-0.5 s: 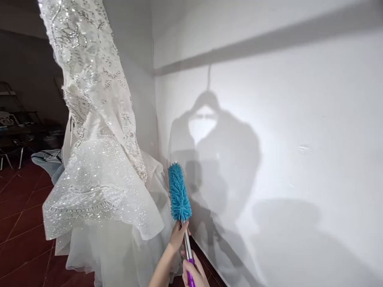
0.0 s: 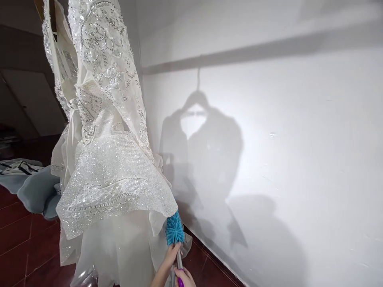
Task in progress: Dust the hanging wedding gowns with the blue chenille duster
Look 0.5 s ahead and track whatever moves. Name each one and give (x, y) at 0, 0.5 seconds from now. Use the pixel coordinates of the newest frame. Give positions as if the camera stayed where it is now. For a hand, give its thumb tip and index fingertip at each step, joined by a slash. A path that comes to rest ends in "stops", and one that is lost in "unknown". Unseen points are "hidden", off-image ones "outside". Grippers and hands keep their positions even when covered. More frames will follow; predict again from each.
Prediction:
blue chenille duster with purple handle: (175, 237) (189, 242)
right hand: (174, 264)/(174, 271) (190, 268)/(188, 274)

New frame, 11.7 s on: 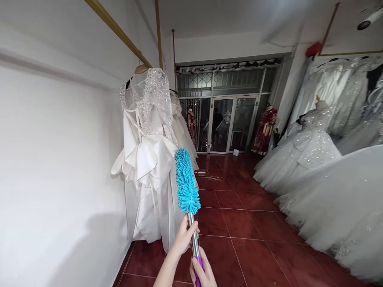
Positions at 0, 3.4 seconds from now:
blue chenille duster with purple handle: (190, 206) (200, 149)
left hand: (197, 221)/(195, 219) (203, 148)/(202, 151)
right hand: (193, 256)/(192, 245) (202, 152)/(200, 156)

